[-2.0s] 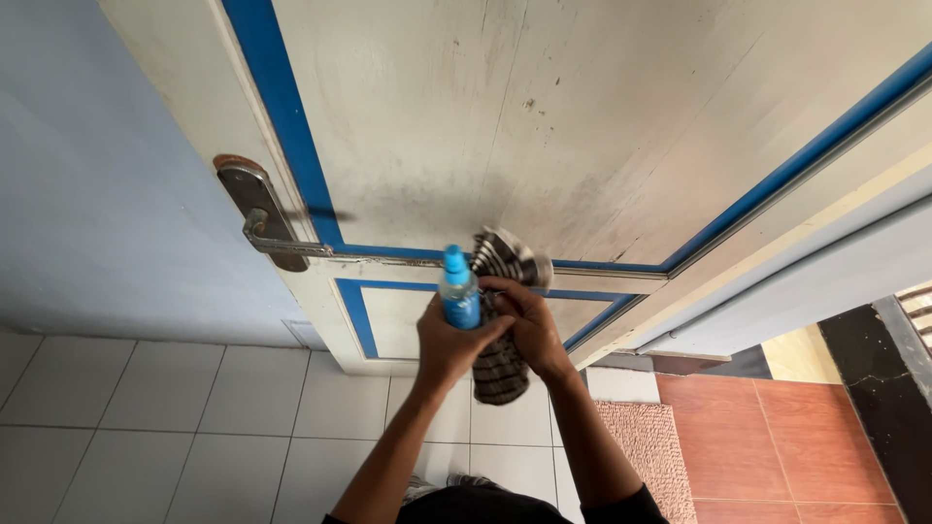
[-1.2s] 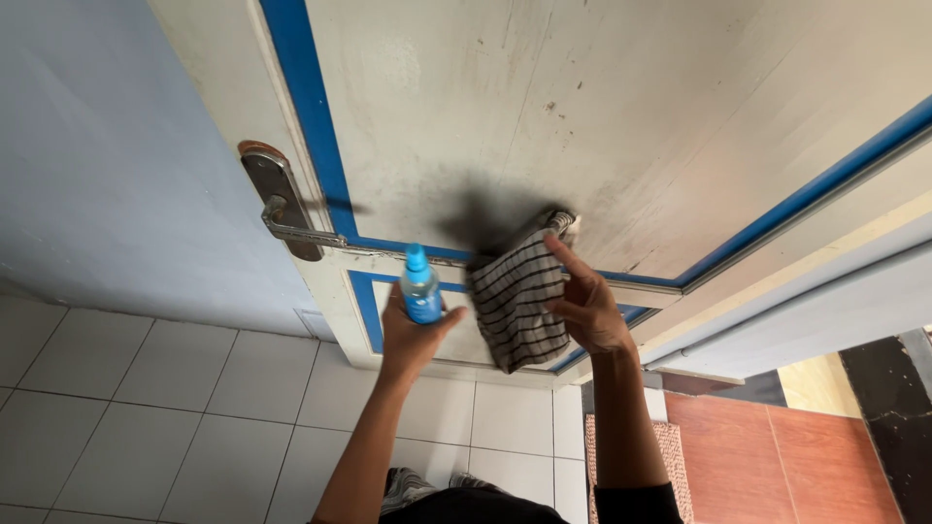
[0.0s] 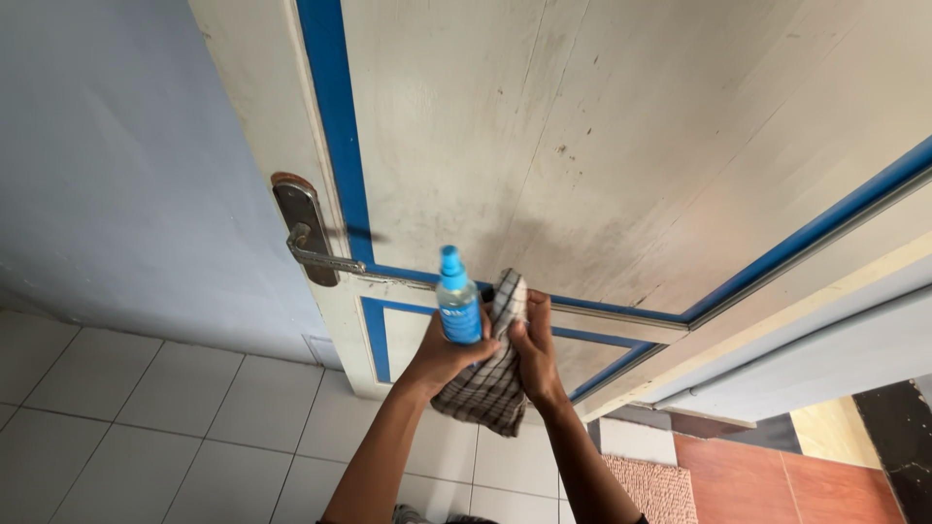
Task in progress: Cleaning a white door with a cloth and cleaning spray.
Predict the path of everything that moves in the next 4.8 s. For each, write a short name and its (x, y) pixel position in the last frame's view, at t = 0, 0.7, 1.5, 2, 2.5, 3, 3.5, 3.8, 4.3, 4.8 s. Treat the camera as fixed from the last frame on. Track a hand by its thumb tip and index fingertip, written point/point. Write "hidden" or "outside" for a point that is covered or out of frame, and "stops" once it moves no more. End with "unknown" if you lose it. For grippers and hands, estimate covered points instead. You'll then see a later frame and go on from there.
small blue spray bottle: (457, 301) (396, 270) (384, 228) (399, 221) (386, 222) (380, 221) (364, 216) (373, 216) (393, 214) (422, 206)
black and white checked cloth: (491, 364) (562, 143) (532, 108) (529, 161) (456, 160) (443, 110) (469, 189) (524, 96) (469, 124) (544, 40)
left hand: (499, 346)/(485, 330) (435, 293)/(420, 292) (406, 243)/(381, 229) (419, 245)/(361, 196) (412, 245)/(368, 198) (409, 248)/(398, 234) (397, 244)/(387, 239) (405, 242)/(393, 233) (424, 236)/(405, 227) (447, 231)/(426, 220)
right hand: (518, 320)/(517, 296) (549, 107)/(549, 85) (518, 79)/(511, 47) (497, 137)/(481, 122) (411, 154)/(398, 140) (421, 90)/(384, 69) (429, 182)/(415, 174) (519, 74)/(490, 41) (431, 104)/(401, 86) (543, 8)/outside

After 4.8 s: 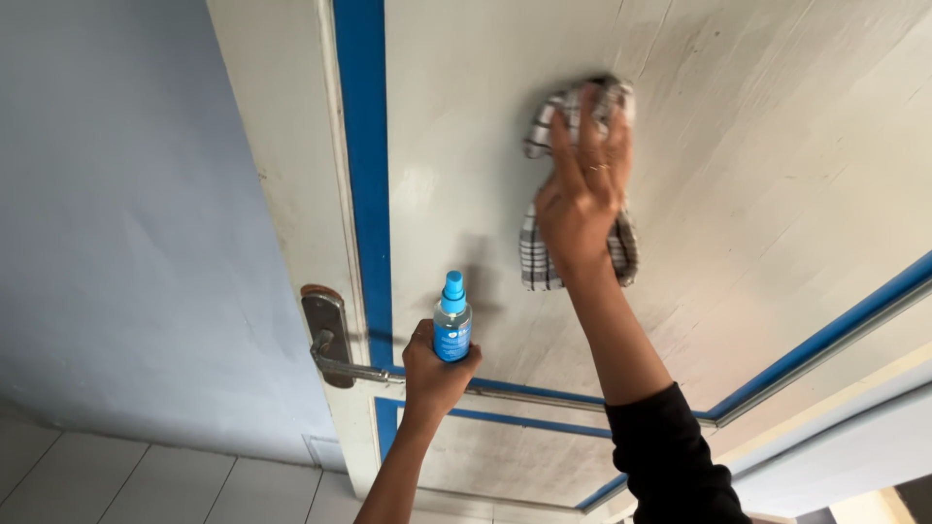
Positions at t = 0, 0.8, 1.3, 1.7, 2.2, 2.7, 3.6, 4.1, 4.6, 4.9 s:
small blue spray bottle: (451, 322) (489, 278) (484, 247) (460, 241) (439, 244) (410, 243) (373, 268) (363, 294) (366, 332) (356, 359)
black and white checked cloth: (581, 183) (628, 130) (687, 145) (570, 95) (616, 115) (494, 150) (440, 133) (441, 264) (495, 197) (445, 213)
left hand: (477, 347)/(455, 336) (508, 312)/(487, 301) (500, 286)/(481, 278) (482, 276)/(460, 268) (459, 279)/(436, 271) (433, 277)/(412, 269) (397, 300)/(378, 296) (386, 323)/(368, 322) (390, 360)/(373, 358) (384, 383)/(370, 382)
right hand: (579, 156)/(558, 115) (625, 85)/(601, 48) (660, 108)/(636, 78) (551, 45)/(505, 13) (594, 74)/(562, 39) (460, 120)/(411, 94) (412, 105)/(351, 74) (386, 264)/(374, 249) (475, 177)/(443, 153) (421, 184)/(379, 166)

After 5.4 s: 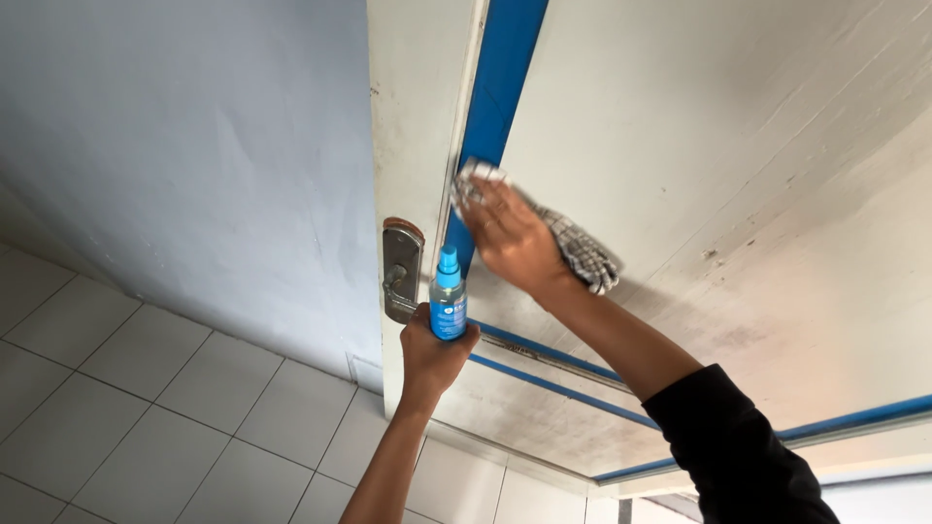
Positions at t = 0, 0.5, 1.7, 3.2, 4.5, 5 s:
small blue spray bottle: (449, 298) (443, 296) (447, 289) (667, 244) (769, 256) (787, 231)
black and white checked cloth: (536, 230) (589, 137) (594, 160) outside (875, 278) outside
left hand: (475, 325)/(454, 323) (470, 324)/(453, 320) (470, 321)/(449, 313) (674, 290)/(648, 278) (772, 299)/(745, 285) (792, 279)/(762, 267)
right hand: (475, 217)/(462, 198) (534, 108)/(503, 90) (537, 135)/(531, 113) outside (906, 251)/outside outside

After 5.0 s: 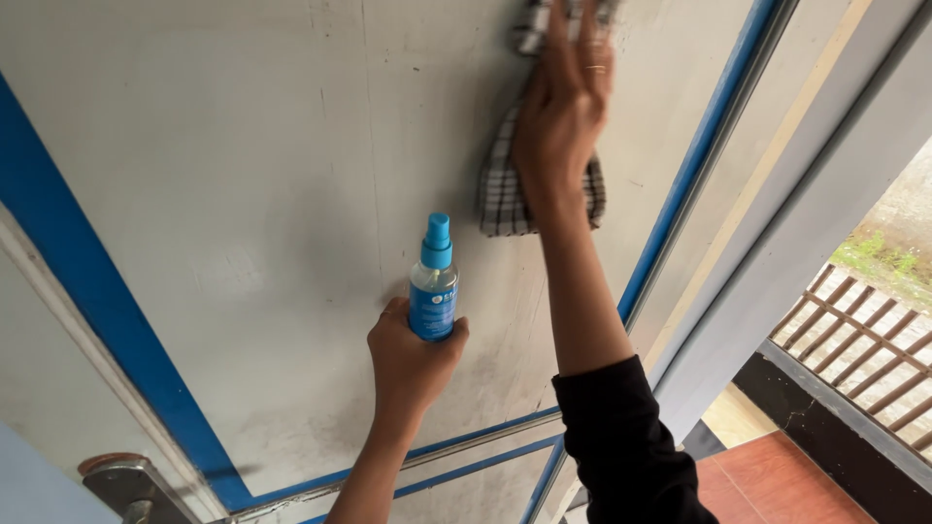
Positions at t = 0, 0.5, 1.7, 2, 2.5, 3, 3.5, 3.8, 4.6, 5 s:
small blue spray bottle: (434, 284) (450, 247) (485, 221) (517, 218) (522, 210) (534, 192) (456, 189) (387, 230) (432, 371) (446, 388)
black and white checked cloth: (546, 119) (543, 232) (606, 226) (671, 72) (649, 198) (706, 77) (558, 52) (436, 147) (563, 303) (548, 359)
left hand: (463, 323)/(437, 326) (477, 288)/(449, 294) (523, 242)/(494, 246) (553, 241)/(523, 239) (559, 234)/(529, 237) (572, 214)/(542, 221) (501, 205)/(472, 222) (434, 245)/(410, 257) (463, 384)/(449, 386) (475, 398)/(461, 402)
right hand: (556, 64)/(553, 8) (544, 196)/(548, 156) (601, 188)/(603, 152) (668, 17)/outside (654, 155)/(669, 113) (728, 10)/outside outside (381, 119)/(335, 48) (564, 278)/(562, 251) (561, 337)/(571, 310)

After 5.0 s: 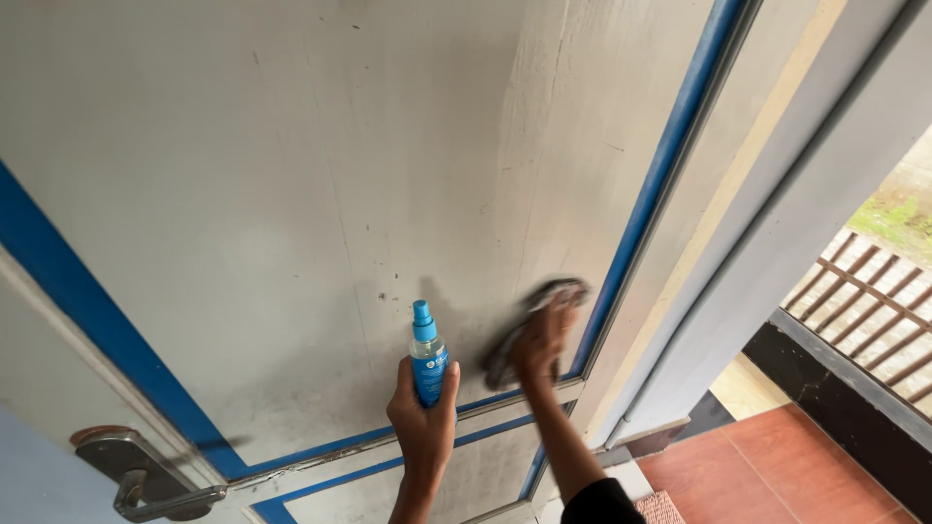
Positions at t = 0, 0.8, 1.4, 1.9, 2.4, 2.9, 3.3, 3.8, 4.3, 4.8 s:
small blue spray bottle: (427, 355) (505, 321) (544, 300) (566, 271) (564, 270) (552, 306) (536, 321) (516, 350) (441, 358) (405, 354)
black and white checked cloth: (533, 333) (609, 271) (614, 282) (698, 124) (638, 248) (636, 249) (688, 145) (573, 337) (531, 275) (494, 335)
left hand: (454, 365)/(442, 369) (531, 336)/(515, 334) (570, 315)/(553, 312) (593, 288)/(569, 279) (590, 285)/(572, 284) (576, 318)/(561, 321) (560, 332)/(543, 331) (538, 359)/(515, 349) (467, 366)/(444, 358) (431, 361)/(409, 356)
right hand: (546, 312)/(556, 286) (632, 240)/(640, 211) (634, 248)/(646, 218) (732, 57)/(727, 24) (644, 218)/(641, 195) (646, 211)/(643, 193) (704, 78)/(711, 61) (589, 303)/(593, 293) (534, 241)/(542, 227) (481, 320)/(475, 310)

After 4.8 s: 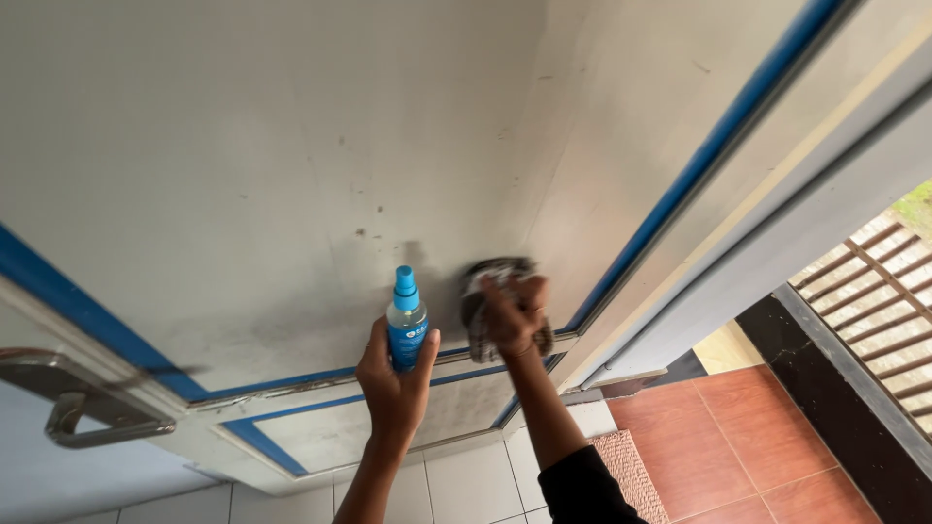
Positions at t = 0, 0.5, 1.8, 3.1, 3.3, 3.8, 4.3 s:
small blue spray bottle: (406, 320) (353, 336) (306, 342) (399, 325) (414, 314) (446, 312) (426, 317)
black and white checked cloth: (504, 307) (435, 275) (406, 330) (524, 259) (468, 292) (565, 284) (498, 267)
left hand: (434, 332)/(411, 322) (384, 345)/(364, 339) (338, 353)/(315, 343) (430, 332)/(407, 325) (443, 322)/(417, 314) (473, 320)/(449, 309) (455, 324)/(434, 322)
right hand: (491, 288)/(487, 278) (410, 238)/(408, 231) (383, 314)/(367, 305) (534, 218)/(531, 216) (448, 280)/(440, 262) (579, 249)/(576, 246) (475, 248)/(465, 237)

